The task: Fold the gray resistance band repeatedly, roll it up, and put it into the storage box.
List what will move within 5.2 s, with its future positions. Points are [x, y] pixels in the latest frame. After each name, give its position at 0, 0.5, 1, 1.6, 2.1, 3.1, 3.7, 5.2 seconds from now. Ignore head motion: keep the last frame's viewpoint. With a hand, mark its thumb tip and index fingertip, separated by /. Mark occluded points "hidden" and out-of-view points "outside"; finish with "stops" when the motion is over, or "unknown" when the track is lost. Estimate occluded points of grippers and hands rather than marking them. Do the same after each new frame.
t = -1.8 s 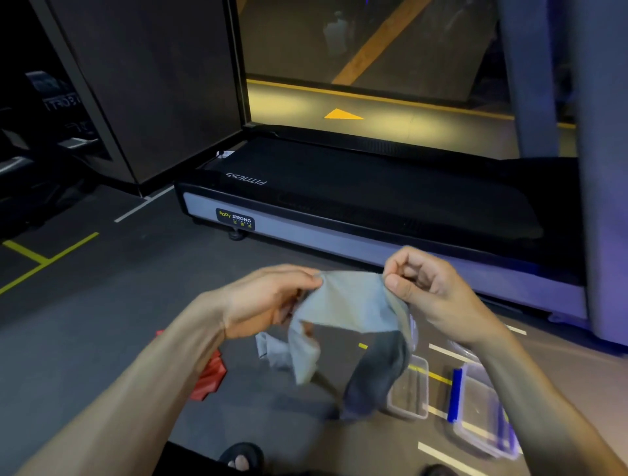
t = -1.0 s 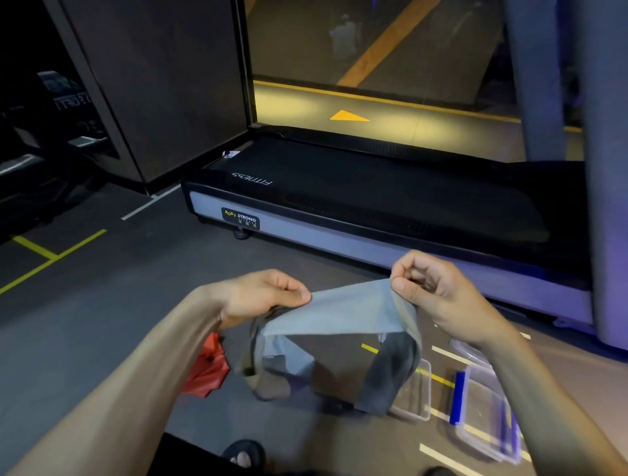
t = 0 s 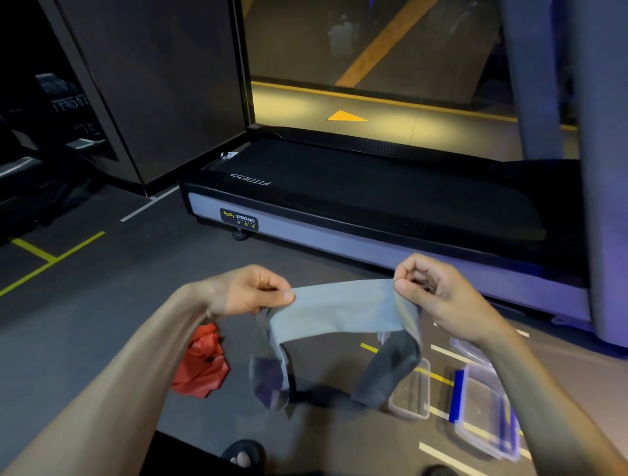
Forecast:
gray resistance band: [339, 308] [342, 304] [336, 302] [337, 305] [314, 341] [333, 335] [355, 303] [345, 308]
left hand: [296, 298]/[288, 314] [295, 283]/[295, 301] [291, 278]/[295, 286] [295, 284]/[300, 284] [322, 296]/[325, 303] [335, 307]/[339, 305] [320, 291]/[323, 297] [312, 291]/[316, 300]
right hand: [394, 286]/[395, 287] [393, 288]/[394, 289] [393, 297]/[395, 299] [394, 299]/[396, 301] [366, 299]/[370, 305] [339, 290]/[342, 294] [361, 261]/[363, 263] [389, 272]/[392, 276]

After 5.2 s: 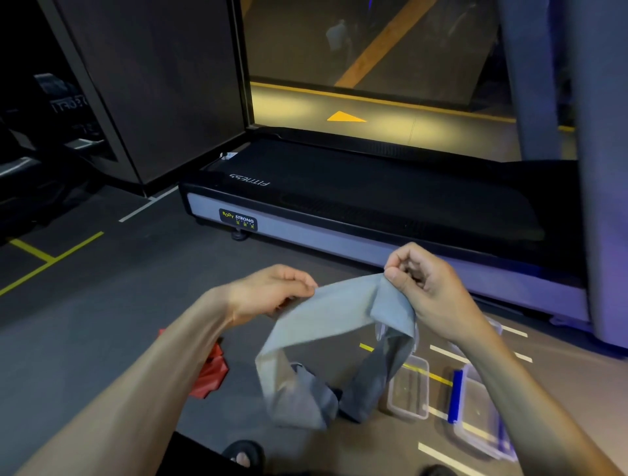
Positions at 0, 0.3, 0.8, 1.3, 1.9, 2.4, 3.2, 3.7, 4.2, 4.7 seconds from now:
gray resistance band: [343, 308] [352, 303] [351, 306] [345, 303] [345, 310] [336, 314] [326, 318] [312, 373] [315, 349] [324, 341]
left hand: [310, 291]/[315, 299] [310, 291]/[313, 296] [313, 303]/[310, 299] [309, 287]/[304, 293] [310, 290]/[304, 297] [303, 294]/[295, 301] [287, 285]/[285, 291] [321, 318]/[311, 320] [329, 309]/[322, 313] [321, 314]/[321, 304]
right hand: [387, 272]/[390, 275] [390, 270]/[393, 273] [391, 271]/[393, 274] [387, 281]/[389, 283] [389, 285]/[391, 288] [381, 297]/[384, 301] [374, 305]/[375, 311] [333, 321]/[336, 323] [330, 306]/[330, 311] [341, 312]/[343, 312]

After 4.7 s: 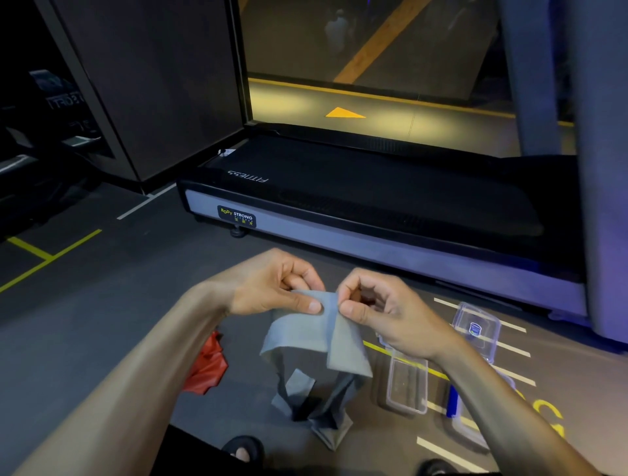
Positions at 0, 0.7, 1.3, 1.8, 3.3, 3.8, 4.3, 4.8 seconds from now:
gray resistance band: [322, 336] [324, 333] [326, 337] [322, 346] [353, 304] [326, 349] [317, 341] [333, 328]
left hand: [318, 309]/[319, 299] [322, 291]/[316, 301] [323, 301]/[321, 303] [331, 310]/[327, 311] [308, 287]/[304, 301] [315, 293]/[309, 311] [326, 297]/[323, 314] [319, 312]/[304, 322]
right hand: [338, 307]/[341, 307] [344, 307]/[346, 308] [346, 306]/[348, 307] [341, 304]/[343, 305] [386, 275]/[388, 277] [361, 295]/[363, 296] [327, 288]/[328, 291] [339, 287]/[343, 289]

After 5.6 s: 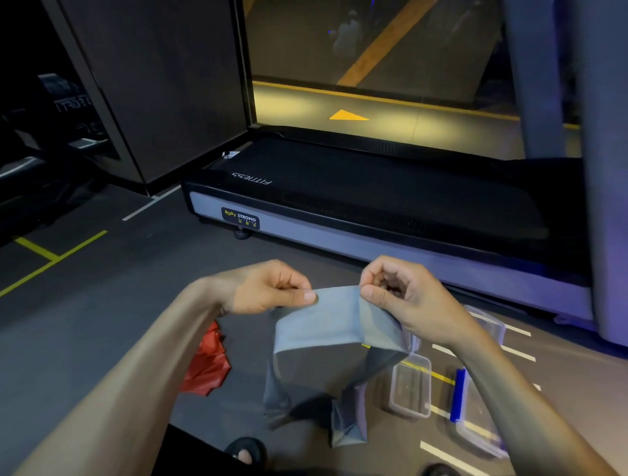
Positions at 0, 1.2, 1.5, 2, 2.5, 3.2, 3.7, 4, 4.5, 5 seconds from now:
gray resistance band: [343, 320] [350, 319] [339, 332] [322, 351] [327, 349] [350, 328] [338, 332] [329, 346] [342, 340] [355, 319]
left hand: [319, 296]/[308, 316] [315, 296]/[308, 309] [325, 297]/[317, 310] [326, 312]/[316, 320] [330, 314]/[322, 325] [322, 308]/[315, 316] [322, 293]/[319, 306] [335, 305]/[332, 316] [321, 320]/[315, 325] [326, 305]/[319, 310]
right hand: [362, 291]/[364, 293] [372, 293]/[374, 295] [364, 307]/[366, 311] [329, 303]/[332, 306] [333, 307]/[336, 310] [372, 287]/[375, 291] [368, 298]/[369, 300] [341, 304]/[343, 305] [345, 295]/[348, 297] [363, 282]/[366, 286]

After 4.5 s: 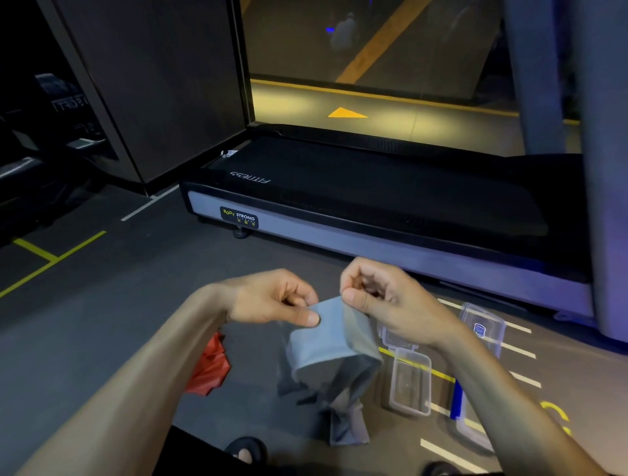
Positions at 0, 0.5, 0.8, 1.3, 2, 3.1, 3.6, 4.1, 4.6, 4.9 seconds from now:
gray resistance band: [339, 340] [352, 318] [355, 313] [351, 315] [332, 339] [339, 329] [347, 314] [347, 303] stops
left hand: [318, 320]/[313, 324] [322, 305]/[316, 309] [315, 299]/[304, 317] [308, 289]/[298, 308] [313, 285]/[305, 301] [316, 318]/[306, 323] [320, 309]/[310, 315] [314, 289]/[311, 304] [316, 283]/[318, 306] [315, 285]/[319, 303]
right hand: [342, 294]/[345, 296] [360, 281]/[363, 285] [366, 275]/[368, 277] [363, 287]/[366, 290] [354, 292]/[355, 295] [341, 287]/[346, 291] [357, 282]/[359, 285] [364, 279]/[367, 282] [367, 277]/[368, 280] [364, 281]/[367, 283]

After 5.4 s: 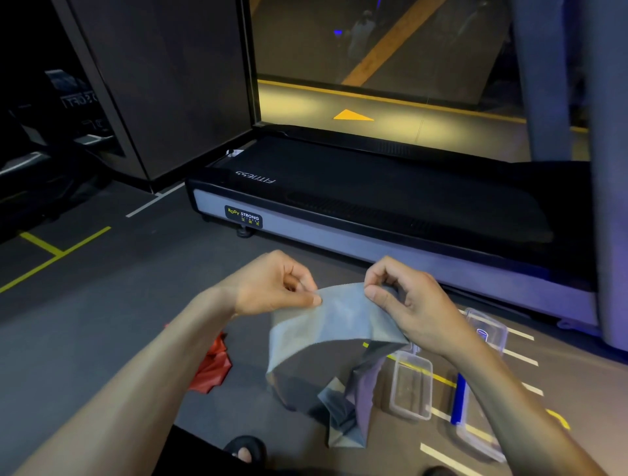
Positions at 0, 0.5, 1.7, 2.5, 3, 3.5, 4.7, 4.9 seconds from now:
gray resistance band: [351, 318] [353, 313] [357, 305] [359, 305] [354, 309] [362, 307] stops
left hand: [319, 304]/[314, 305] [324, 296]/[320, 304] [328, 286]/[324, 300] [322, 296]/[319, 306] [320, 285]/[321, 296] [326, 287]/[326, 294] [332, 316]/[334, 304] [330, 314]/[328, 306]
right hand: [368, 290]/[371, 291] [372, 288]/[375, 289] [376, 283]/[378, 284] [366, 278]/[369, 278] [372, 279]/[376, 280] [380, 277]/[382, 278] [383, 282]/[386, 283] [384, 280]/[387, 281]

